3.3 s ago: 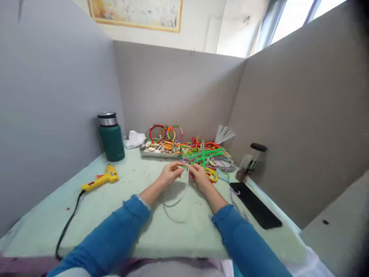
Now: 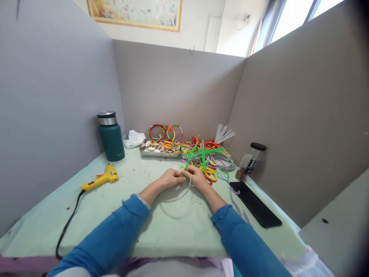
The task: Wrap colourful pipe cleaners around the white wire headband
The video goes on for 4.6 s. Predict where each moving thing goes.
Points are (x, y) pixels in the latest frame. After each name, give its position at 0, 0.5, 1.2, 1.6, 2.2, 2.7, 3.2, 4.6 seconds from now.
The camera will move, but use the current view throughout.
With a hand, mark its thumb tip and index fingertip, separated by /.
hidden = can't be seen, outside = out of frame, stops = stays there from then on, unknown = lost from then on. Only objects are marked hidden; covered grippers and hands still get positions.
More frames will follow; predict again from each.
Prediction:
white wire headband: (185, 194) (187, 205) (189, 203) (191, 204) (186, 194) (181, 184) (184, 187) (186, 201)
green pipe cleaner: (190, 155) (192, 157) (197, 159) (200, 160) (205, 171) (204, 168) (201, 164) (178, 150)
left hand: (188, 179)/(183, 185) (187, 179)/(182, 185) (186, 172)/(183, 175) (187, 170)/(184, 171) (183, 166)/(179, 171) (183, 168)/(179, 174) (184, 169)/(180, 174) (187, 177)/(182, 182)

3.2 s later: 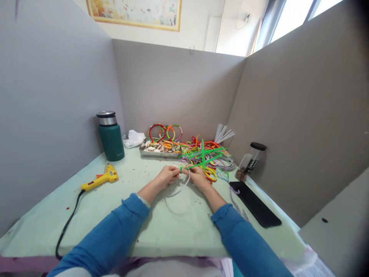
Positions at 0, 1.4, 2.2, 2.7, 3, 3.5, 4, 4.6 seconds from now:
white wire headband: (183, 187) (186, 200) (188, 205) (188, 206) (189, 204) (191, 202) (189, 197) (182, 185)
green pipe cleaner: (201, 163) (178, 149) (182, 155) (184, 158) (190, 160) (193, 158) (197, 161) (199, 164)
left hand: (184, 169)/(180, 174) (187, 177)/(181, 182) (186, 177)/(182, 183) (185, 176)/(182, 183) (185, 173)/(185, 169) (185, 169)/(185, 169) (183, 165)/(181, 168) (182, 165)/(178, 170)

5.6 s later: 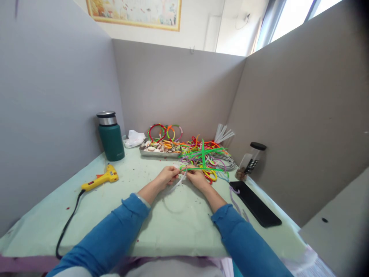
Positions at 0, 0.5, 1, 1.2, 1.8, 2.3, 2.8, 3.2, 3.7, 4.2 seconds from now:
white wire headband: (180, 182) (179, 184) (179, 183) (178, 183) (181, 188) (188, 199) stops
green pipe cleaner: (202, 169) (199, 165) (199, 164) (199, 165) (200, 172) (190, 158) (182, 155) (180, 156) (166, 168) (168, 171)
left hand: (183, 170)/(179, 173) (184, 172)/(182, 176) (184, 173)/(181, 176) (185, 174)/(181, 179) (187, 177)/(183, 184) (186, 177)/(182, 180) (184, 176)/(179, 179) (186, 172)/(181, 179) (182, 175)/(179, 179) (183, 177)/(181, 178)

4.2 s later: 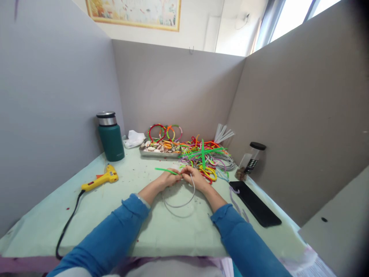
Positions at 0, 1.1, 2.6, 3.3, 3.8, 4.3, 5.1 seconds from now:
white wire headband: (190, 200) (188, 196) (188, 203) (190, 200) (188, 201) (186, 201) (186, 207)
green pipe cleaner: (168, 171) (174, 157) (177, 154) (174, 155) (176, 154) (177, 155) (184, 161)
left hand: (183, 177)/(181, 178) (184, 171)/(178, 177) (184, 169)/(179, 175) (185, 170)/(180, 174) (182, 171)/(178, 175) (181, 171)/(178, 175) (185, 176)/(180, 180)

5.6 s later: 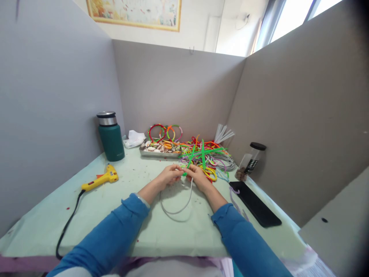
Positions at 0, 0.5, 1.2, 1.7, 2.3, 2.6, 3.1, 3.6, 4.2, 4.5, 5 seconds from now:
white wire headband: (187, 205) (192, 201) (189, 195) (189, 198) (186, 199) (186, 201) (185, 200) (185, 199) (184, 200) (184, 200) (185, 207)
green pipe cleaner: (189, 163) (195, 164) (197, 167) (197, 169) (196, 170) (191, 160) (191, 160) (190, 159) stops
left hand: (185, 172)/(183, 172) (183, 169)/(182, 169) (181, 167)/(178, 171) (182, 169)/(177, 173) (182, 172)/(177, 176) (183, 176)/(177, 181) (183, 177)/(178, 182) (184, 178)/(181, 182) (181, 179)/(180, 183) stops

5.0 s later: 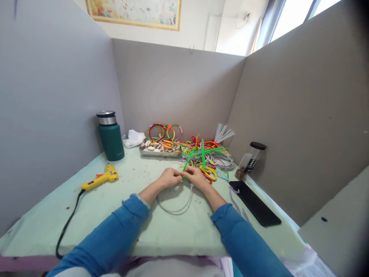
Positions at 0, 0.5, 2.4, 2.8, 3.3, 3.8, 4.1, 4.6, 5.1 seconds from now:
white wire headband: (185, 206) (186, 206) (189, 199) (188, 195) (184, 190) (188, 195) stops
green pipe cleaner: (188, 160) (188, 160) (196, 165) (197, 166) (196, 167) (196, 167) (195, 166) (191, 161) (188, 159)
left hand: (180, 178)/(179, 183) (181, 178)/(180, 183) (183, 166)/(182, 169) (182, 166)/(180, 169) (182, 167)/(178, 171) (182, 169)/(178, 173) (182, 172)/(178, 178) (183, 173)/(178, 180) (182, 177)/(180, 182)

